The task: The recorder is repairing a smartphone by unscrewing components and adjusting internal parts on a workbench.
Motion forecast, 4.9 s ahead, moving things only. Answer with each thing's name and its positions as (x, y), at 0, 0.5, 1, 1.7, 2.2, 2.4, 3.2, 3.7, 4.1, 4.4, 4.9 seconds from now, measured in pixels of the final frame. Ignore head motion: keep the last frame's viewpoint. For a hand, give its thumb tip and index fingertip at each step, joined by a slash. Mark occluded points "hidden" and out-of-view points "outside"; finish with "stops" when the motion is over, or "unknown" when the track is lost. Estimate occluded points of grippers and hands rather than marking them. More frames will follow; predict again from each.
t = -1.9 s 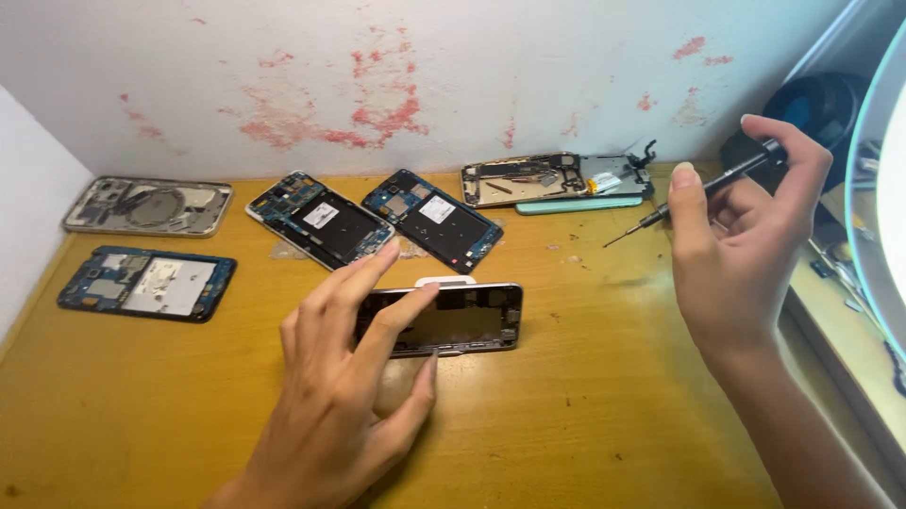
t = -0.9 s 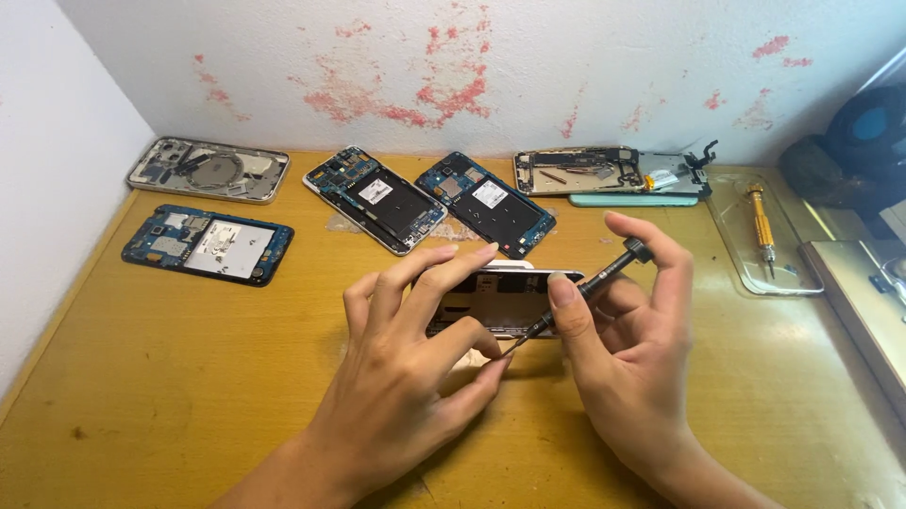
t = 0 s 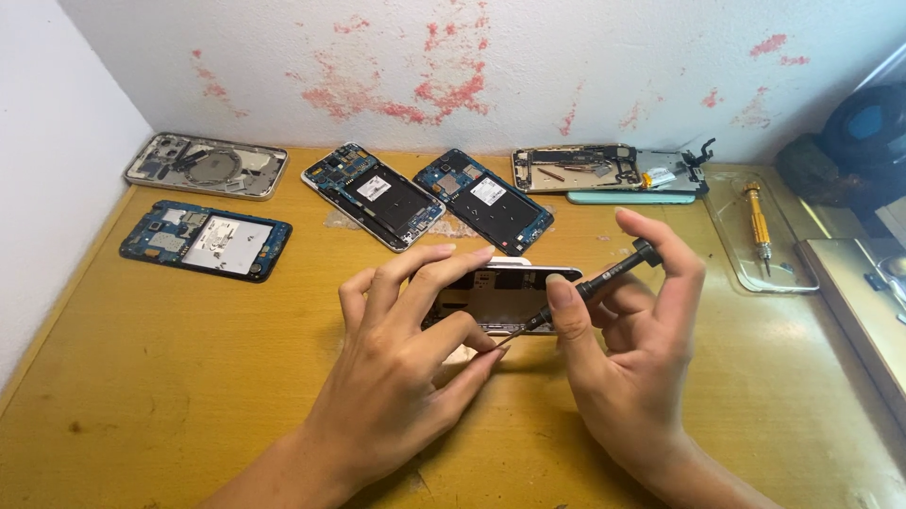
black precision screwdriver: (583, 294) (579, 292) (584, 287) (582, 285) (583, 285) (592, 277) (566, 280) (565, 280) (526, 274) stops
right hand: (556, 290)/(632, 219) (556, 291)/(629, 219) (564, 285)/(634, 215) (561, 281)/(627, 212) (563, 280)/(628, 213) (568, 277)/(640, 211) (540, 279)/(603, 212) (536, 280)/(595, 210) (527, 247)/(522, 185) (515, 252)/(510, 191) (522, 247)/(513, 193)

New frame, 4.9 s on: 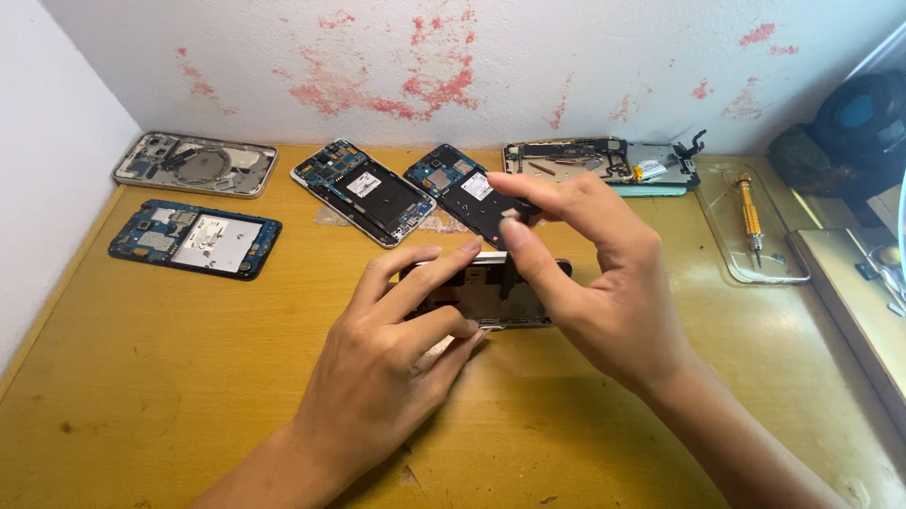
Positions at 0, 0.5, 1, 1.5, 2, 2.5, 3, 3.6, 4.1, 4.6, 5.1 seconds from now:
black precision screwdriver: (511, 264) (530, 282) (557, 287) (549, 289) (547, 290) (547, 290) (547, 291) (541, 275) (532, 259) (493, 261) (495, 283)
left hand: (477, 347)/(460, 337) (481, 354)/(468, 339) (486, 358)/(473, 343) (478, 358)/(468, 343) (477, 355)/(467, 340) (476, 353)/(465, 338) (477, 352)/(467, 335) (428, 282)/(425, 247) (423, 282)/(432, 248) (427, 279)/(431, 258) (434, 286)/(447, 261)
right hand: (514, 236)/(504, 182) (503, 282)/(542, 211) (526, 296)/(601, 212) (518, 306)/(593, 223) (515, 305)/(591, 228) (515, 303)/(590, 228) (514, 305)/(586, 225) (515, 286)/(571, 209) (502, 273)/(543, 195) (485, 234)/(477, 176) (465, 291)/(484, 217)

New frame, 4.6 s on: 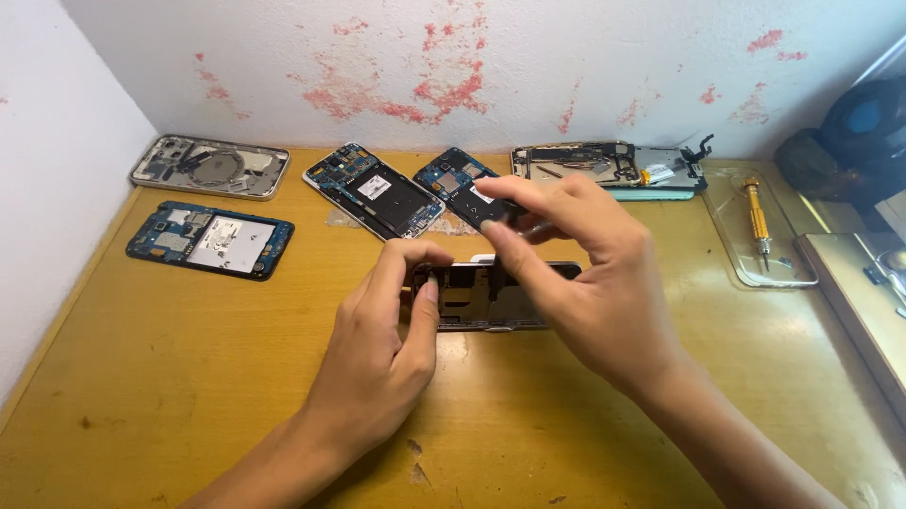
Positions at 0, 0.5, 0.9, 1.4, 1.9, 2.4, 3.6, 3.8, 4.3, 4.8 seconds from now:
black precision screwdriver: (500, 266) (502, 287) (781, 192) (789, 201) (792, 201) (698, 222) (571, 283) (568, 283) (558, 290) (584, 260)
left hand: (434, 283)/(438, 262) (441, 290)/(454, 265) (441, 299)/(452, 265) (446, 300)/(457, 263) (446, 302)/(457, 261) (471, 326)/(475, 275) (489, 359)/(485, 341) (487, 362)/(480, 343) (486, 363)/(476, 347) (464, 346)/(460, 332)
right hand: (492, 239)/(484, 182) (471, 295)/(491, 222) (757, 181)/(835, 129) (763, 191)/(832, 142) (770, 186)/(837, 149) (671, 204)/(733, 147) (541, 286)/(610, 208) (537, 291)/(605, 211) (528, 299)/(595, 215) (553, 258)/(634, 186)

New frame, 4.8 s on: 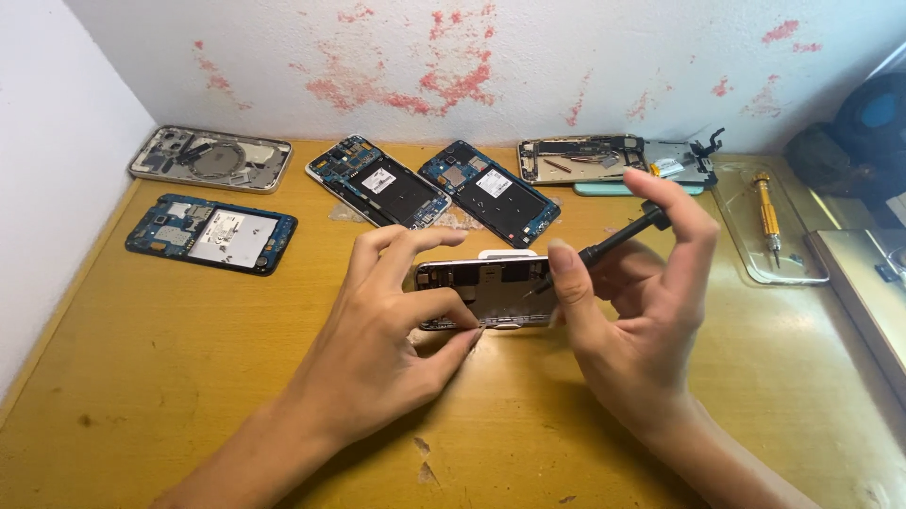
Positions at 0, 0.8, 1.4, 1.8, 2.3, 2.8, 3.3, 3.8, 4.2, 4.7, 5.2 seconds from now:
black precision screwdriver: (590, 254) (546, 273) (544, 271) (482, 263) (477, 260) (558, 276) (555, 272) (552, 272) (557, 268) (541, 269) (536, 269)
left hand: (468, 340)/(464, 326) (469, 348)/(470, 333) (468, 346)/(469, 331) (466, 346)/(468, 329) (466, 346)/(461, 329) (478, 347)/(471, 329) (476, 343)/(465, 328) (473, 338)/(465, 325) (441, 294)/(439, 244) (449, 294)/(462, 258) (452, 298)/(465, 245)
right hand: (559, 252)/(642, 179) (518, 280)/(579, 205) (515, 278)/(575, 202) (485, 242)/(464, 179) (450, 238)/(436, 191) (530, 278)/(593, 202) (530, 270)/(594, 198) (522, 278)/(592, 200) (523, 270)/(593, 200) (510, 275)/(567, 199) (508, 278)/(560, 200)

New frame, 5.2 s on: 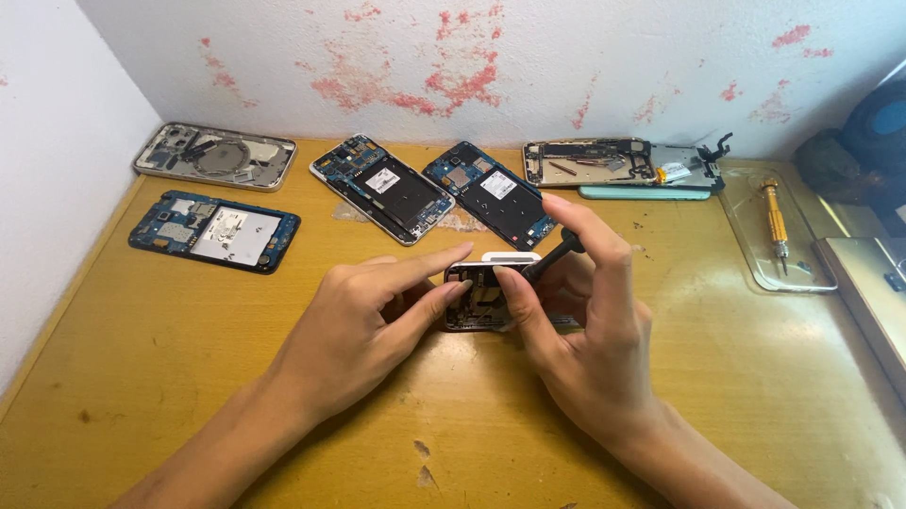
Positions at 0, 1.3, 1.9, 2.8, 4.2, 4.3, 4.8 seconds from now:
opened silver iPhone chassis: (510, 297) (505, 295) (520, 273) (471, 276) (519, 317) (518, 320) (524, 324)
black precision screwdriver: (538, 269) (476, 257) (659, 198) hidden (718, 221) (711, 222) (710, 229)
white plastic phone stand: (510, 256) (510, 256) (510, 256) (760, 311) (861, 324) stops
left hand: (454, 298)/(467, 245) (452, 293)/(460, 257) (438, 273)/(453, 258) (391, 243)/(415, 247) (476, 365)/(467, 275) (474, 369)/(468, 279) (475, 366)/(468, 283)
right hand: (510, 278)/(563, 200) (479, 224)/(452, 173) (664, 149)/(657, 99) (746, 347)/(801, 333) (716, 197)/(752, 149) (713, 199)/(746, 154) (708, 208)/(735, 170)

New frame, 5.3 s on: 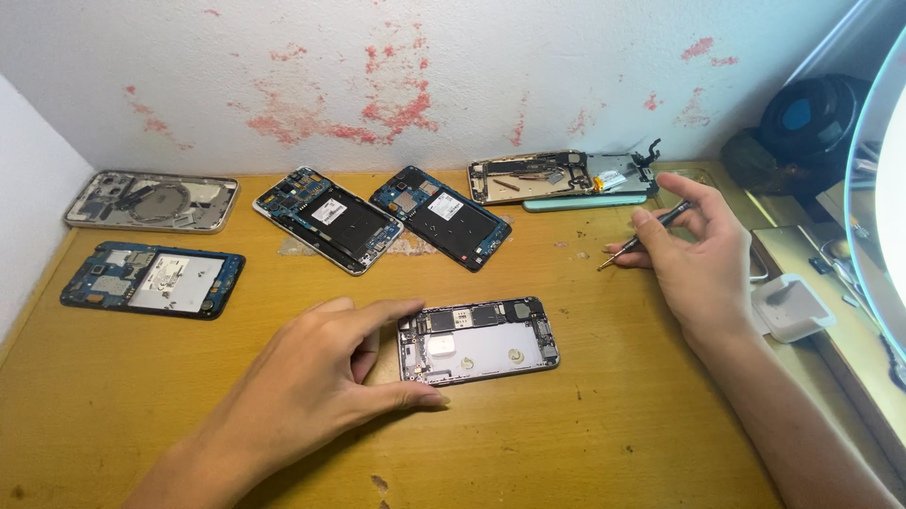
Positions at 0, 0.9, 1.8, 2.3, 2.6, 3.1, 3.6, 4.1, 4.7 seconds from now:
black precision screwdriver: (646, 235) (517, 289) (510, 296) (509, 301) (508, 301) (509, 303) (522, 303) (477, 326) (472, 332)
left hand: (435, 404)/(421, 305) (459, 373)/(446, 346) (446, 372)/(437, 360) (444, 373)/(438, 360) (446, 374)/(440, 362) (444, 371)/(438, 359) (440, 372)/(434, 358) (416, 354)/(397, 338) (417, 356)/(398, 339)
right hand: (639, 215)/(662, 177) (505, 283)/(527, 219) (492, 302)/(521, 235) (493, 302)/(521, 239) (491, 308)/(519, 243) (490, 309)/(516, 246) (496, 311)/(548, 231) (448, 349)/(497, 255) (443, 353)/(483, 269)

